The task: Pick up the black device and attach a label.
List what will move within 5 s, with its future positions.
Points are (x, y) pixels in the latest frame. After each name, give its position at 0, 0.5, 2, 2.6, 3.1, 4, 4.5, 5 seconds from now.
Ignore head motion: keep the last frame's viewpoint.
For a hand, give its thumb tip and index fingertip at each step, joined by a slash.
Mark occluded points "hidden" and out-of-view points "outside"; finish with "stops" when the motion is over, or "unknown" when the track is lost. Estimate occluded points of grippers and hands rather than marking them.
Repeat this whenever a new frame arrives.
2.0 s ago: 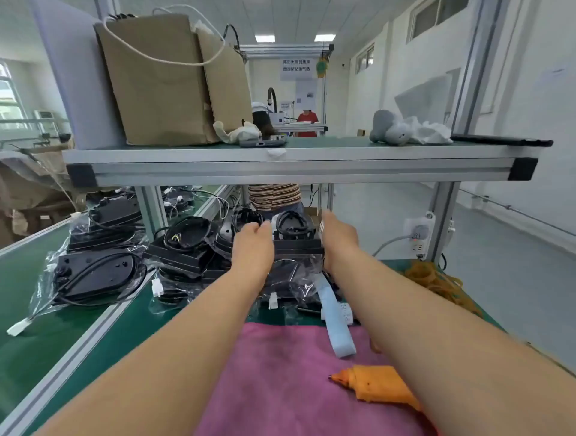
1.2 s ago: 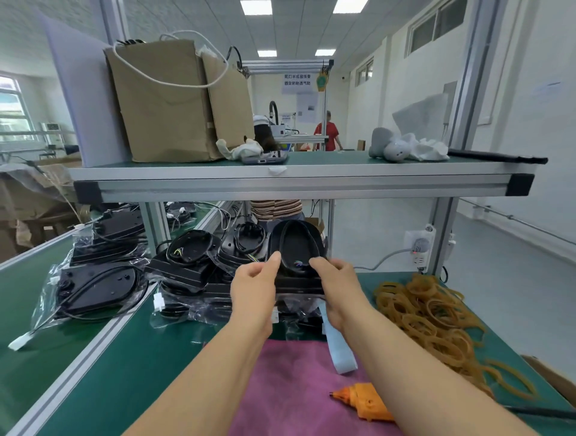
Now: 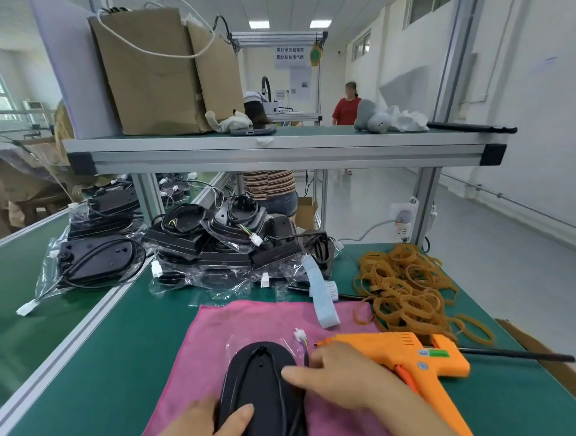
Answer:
black and red device with cable and clear film: (261, 392) (262, 409) stops
light blue label backing strip: (321, 292) (314, 287) (333, 298) (329, 300) (332, 295) (329, 301) stops
small white label: hidden hidden (328, 256) (332, 268) (327, 266) (295, 285) (248, 378) (261, 389)
left hand: (258, 409)/(242, 391) (287, 290)/(288, 308) (321, 259)/(327, 252) (325, 267)/(326, 259) (323, 265)/(324, 255) (286, 282)/(290, 285) (243, 370)/(235, 351) (258, 371)/(251, 352)
right hand: (284, 372)/(322, 389) (322, 294)/(315, 289) (322, 262)/(313, 259) (325, 255)/(318, 262) (327, 251)/(318, 256) (337, 270)/(335, 279) (288, 334)/(283, 332) (277, 351)/(270, 349)

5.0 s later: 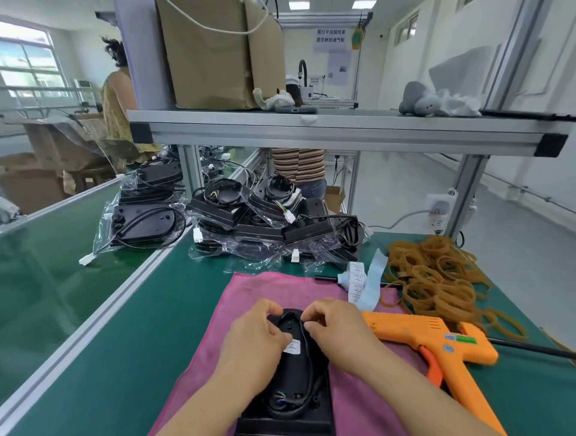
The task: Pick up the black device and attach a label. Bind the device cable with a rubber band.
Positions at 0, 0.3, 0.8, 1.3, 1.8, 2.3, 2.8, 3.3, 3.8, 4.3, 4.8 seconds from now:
black and red device with cable and clear film: (290, 378) (290, 378) (290, 378) (290, 378) (290, 378) (290, 378) (290, 378) (288, 358) (296, 332) (313, 317) (313, 319)
small white label: (292, 346) (294, 347) (295, 348) (290, 348) (290, 348) (290, 348) (290, 348) (290, 348) (302, 318) (315, 310) (314, 315)
tan rubber band: hidden hidden hidden hidden hidden (329, 272) (276, 293) (241, 324) (228, 292) (246, 263) (290, 278)
left hand: (288, 332)/(283, 314) (285, 329)/(283, 305) (295, 339)/(270, 307) (288, 343)/(273, 322) (264, 308)/(263, 297) (307, 243)/(312, 241) (259, 258)/(273, 270) (239, 327)/(248, 323) (235, 272)/(259, 296) (265, 258)/(263, 263) (311, 309)/(306, 241)
right hand: (306, 318)/(300, 315) (300, 323)/(298, 316) (299, 329)/(297, 314) (327, 304)/(320, 300) (420, 270)/(419, 273) (333, 262)/(328, 255) (319, 287)/(342, 313) (286, 326)/(309, 328) (304, 294)/(308, 282) (318, 289)/(308, 258) (315, 296)/(304, 262)

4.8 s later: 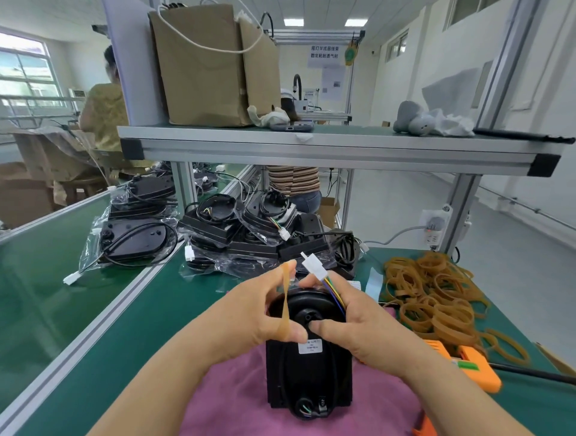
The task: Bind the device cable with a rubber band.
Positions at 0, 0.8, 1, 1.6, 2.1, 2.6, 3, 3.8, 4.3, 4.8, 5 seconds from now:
black and red device with cable and clear film: (310, 355) (311, 364) (312, 366) (315, 365) (311, 361) (308, 361) (306, 353) (305, 354) (299, 370) (307, 352) (312, 351)
tan rubber band: (285, 304) (262, 297) (275, 293) (282, 303) (294, 304) (291, 311) (295, 301) (290, 304) (315, 299) (341, 294) (343, 312)
left hand: (307, 340)/(302, 263) (292, 296)/(291, 257) (309, 321)/(297, 250) (314, 342)/(296, 257) (316, 335)/(305, 264) (318, 340)/(313, 290) (314, 333)/(317, 284) (319, 334)/(316, 284) (301, 325)/(310, 292) (315, 328)/(316, 280) (316, 330)/(312, 281)
right hand: (311, 323)/(300, 287) (311, 321)/(291, 280) (310, 323)/(294, 287) (309, 319)/(295, 277) (312, 308)/(298, 250) (289, 278)/(277, 275) (294, 272)/(296, 270) (293, 290)/(292, 288) (281, 288)/(289, 279) (378, 280)/(362, 276) (379, 293)/(364, 288)

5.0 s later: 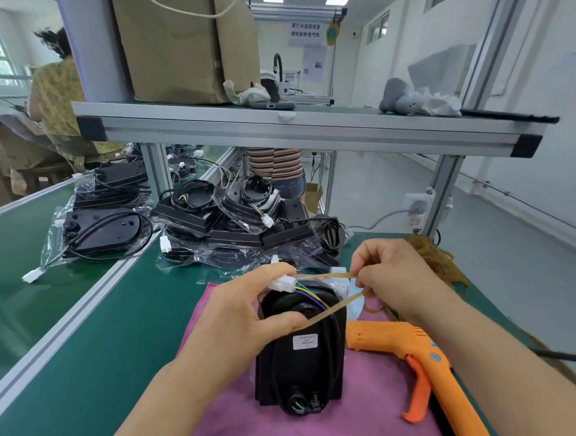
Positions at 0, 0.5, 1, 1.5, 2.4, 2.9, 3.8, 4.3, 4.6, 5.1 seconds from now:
black and red device with cable and clear film: (301, 349) (304, 350) (303, 351) (300, 349) (303, 351) (291, 339) (305, 329) (312, 324) (307, 345) (296, 368)
small white label: (305, 342) (307, 342) (306, 339) (304, 340) (303, 345) (275, 322) hidden hidden hidden hidden
tan rubber band: (331, 301) (323, 320) (325, 314) (291, 320) (322, 322) (279, 288) (293, 349) (303, 389) (307, 409) hidden
left hand: (304, 322)/(298, 271) (303, 326)/(298, 277) (305, 320)/(299, 270) (250, 277)/(270, 279) (303, 333)/(302, 285) (259, 293)/(264, 272) unknown
right hand: (367, 280)/(352, 276) (348, 308)/(343, 302) (300, 334)/(304, 266) (298, 333)/(297, 284) (340, 299)/(342, 307) (336, 309)/(323, 313) unknown

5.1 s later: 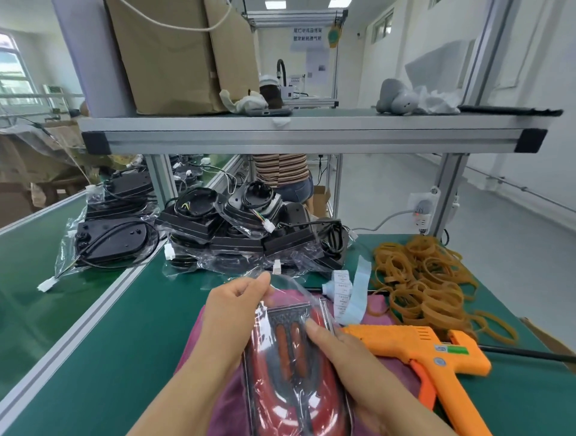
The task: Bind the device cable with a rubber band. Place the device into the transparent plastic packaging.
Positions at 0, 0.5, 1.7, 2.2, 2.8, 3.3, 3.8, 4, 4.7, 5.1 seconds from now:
tan rubber band: hidden (376, 301) (286, 281) (231, 317) (238, 328) (245, 298) (259, 315) (259, 318) (295, 304) (319, 340)
left hand: (270, 273)/(274, 300) (276, 301)/(276, 317) (262, 265)/(269, 276) (234, 311)/(242, 310) (251, 321)/(260, 337) (271, 325)/(264, 270) (278, 350)/(275, 276) (275, 355)/(273, 277) (271, 358)/(288, 278) (271, 358)/(277, 264)
right hand: (297, 321)/(284, 321) (382, 293)/(383, 300) (289, 294)/(297, 303) (290, 321)/(318, 325) (287, 310)/(292, 316) (300, 303)/(301, 303) (309, 275)/(307, 302) (333, 229)/(326, 233) (327, 264)/(327, 285) (395, 292)/(382, 315)

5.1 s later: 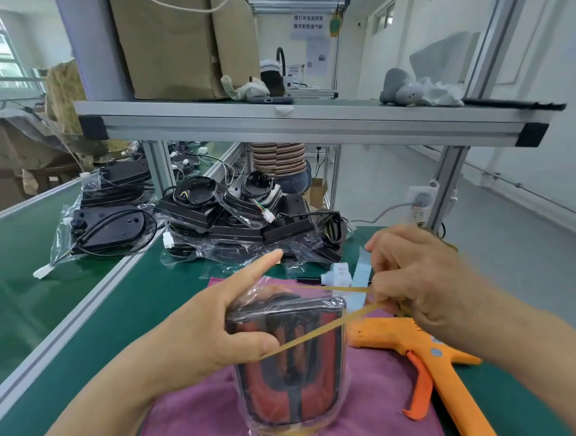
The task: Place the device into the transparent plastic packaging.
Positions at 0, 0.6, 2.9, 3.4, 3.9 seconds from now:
black and red device with cable and clear film: (290, 361) (296, 359) hidden (279, 395) (279, 395)
tan rubber band: (320, 328) (311, 339) hidden (276, 404) (276, 404)
left hand: (273, 344)/(281, 252) (284, 345)/(293, 250) unknown
right hand: (396, 281)/(383, 304) (380, 306)/(337, 309) unknown

